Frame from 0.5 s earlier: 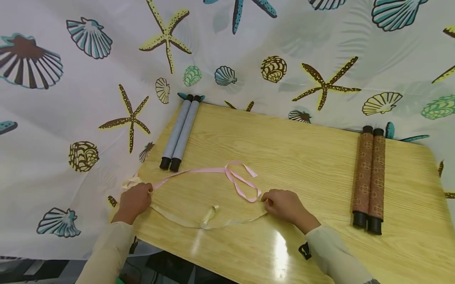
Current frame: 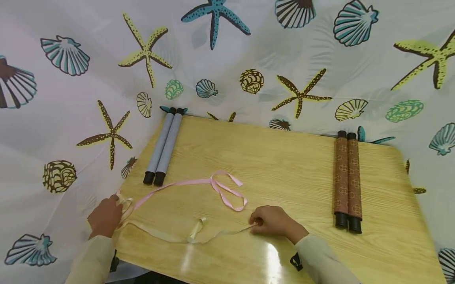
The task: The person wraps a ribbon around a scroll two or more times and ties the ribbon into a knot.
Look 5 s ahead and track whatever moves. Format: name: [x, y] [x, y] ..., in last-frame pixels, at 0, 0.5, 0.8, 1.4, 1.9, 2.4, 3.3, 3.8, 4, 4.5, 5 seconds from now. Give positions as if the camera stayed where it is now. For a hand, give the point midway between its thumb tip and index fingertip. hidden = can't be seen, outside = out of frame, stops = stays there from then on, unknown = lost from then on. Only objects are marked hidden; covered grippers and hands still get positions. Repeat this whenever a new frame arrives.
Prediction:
brown patterned scroll: [348, 178] [348, 178] [348, 178] [348, 178] [348, 178] [348, 178] [348, 178] [348, 178] [348, 178] [346, 177] [327, 176]
cream ribbon: [186, 241] [190, 240] [203, 233] [225, 237] [245, 225] [257, 222] stops
left hand: [127, 200] [125, 198] [128, 192] [128, 191] [135, 191] [137, 192] [142, 193] [142, 190] [142, 194] [142, 199] [141, 200]
right hand: [252, 223] [267, 224] [288, 231] [343, 248] [377, 252] [407, 257] [416, 241] [368, 184] [351, 171] [344, 171] [326, 162]

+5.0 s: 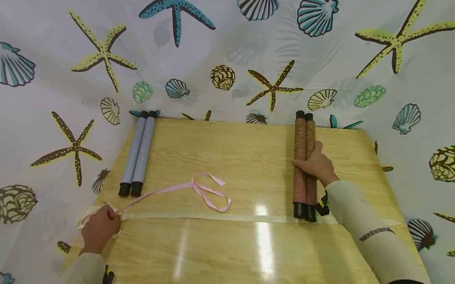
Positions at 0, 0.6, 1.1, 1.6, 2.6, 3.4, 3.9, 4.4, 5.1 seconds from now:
brown patterned scroll: [305, 165] [249, 210] [244, 215] stops
cream ribbon: [245, 218] [230, 216] [224, 216] [226, 217] [226, 216] [260, 213] [260, 210] [262, 209] [266, 216]
left hand: [120, 214] [122, 213] [123, 205] [116, 206] [103, 193] [121, 169] [123, 161] [137, 142] [180, 102]
right hand: [303, 151] [248, 186] [242, 194] unknown

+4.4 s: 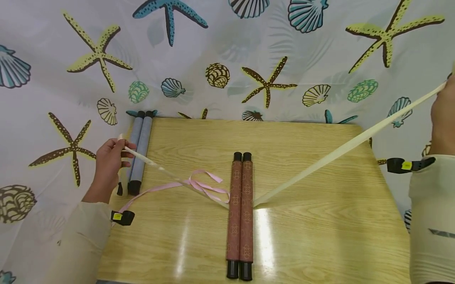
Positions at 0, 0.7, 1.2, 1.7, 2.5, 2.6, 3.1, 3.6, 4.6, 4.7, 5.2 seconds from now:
cream ribbon: [257, 202] [261, 208] [214, 180] [214, 172] [225, 156] [225, 156] [227, 157] [227, 153] [239, 113] [240, 113] [245, 132]
left hand: [134, 141] [175, 99] [211, 97] [225, 98] [243, 118] [243, 118] [243, 117] [236, 108] [226, 113] [224, 115] [198, 129]
right hand: [453, 66] [317, 81] [251, 112] [242, 115] [242, 92] [243, 93] [246, 98] [247, 109] [277, 105] [283, 107] [309, 122]

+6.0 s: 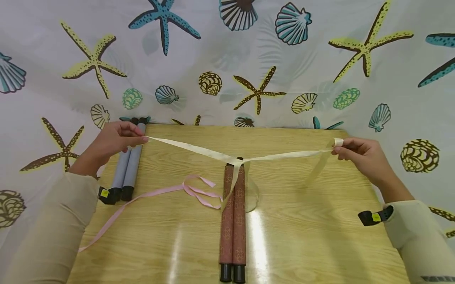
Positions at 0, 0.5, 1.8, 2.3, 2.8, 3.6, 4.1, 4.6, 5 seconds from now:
cream ribbon: [237, 163] [232, 175] [234, 205] stops
left hand: [151, 138] [133, 142] [102, 169] [93, 175] [141, 179] [222, 198] [213, 199] [210, 202] [213, 196]
right hand: [330, 149] [343, 166] unknown

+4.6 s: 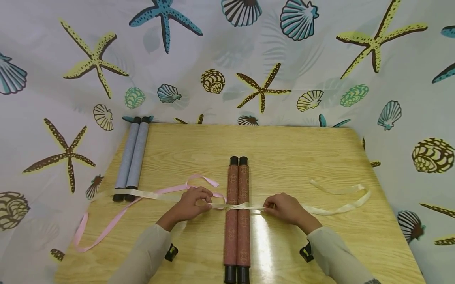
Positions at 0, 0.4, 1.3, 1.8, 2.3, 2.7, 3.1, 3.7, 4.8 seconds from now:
cream ribbon: [237, 207] [237, 206] [238, 206] [237, 206] [237, 206] [238, 205] [238, 205] [236, 196] [235, 193]
left hand: [213, 203] [217, 197] [223, 190] [223, 191] [222, 191] [225, 190] [231, 183] [227, 179] [203, 174]
right hand: [263, 207] [263, 207] [323, 182] [302, 172] [235, 157] [224, 166] [233, 183] [241, 181] [245, 178]

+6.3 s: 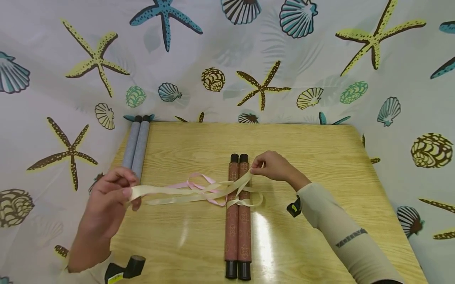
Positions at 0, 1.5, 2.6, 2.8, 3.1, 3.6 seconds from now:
cream ribbon: [233, 189] [239, 203] [239, 201] [240, 202] [238, 205] [238, 206]
left hand: [143, 182] [238, 182] [236, 186] stops
right hand: [252, 171] [242, 175] [252, 186] [247, 192] [243, 203] [245, 207]

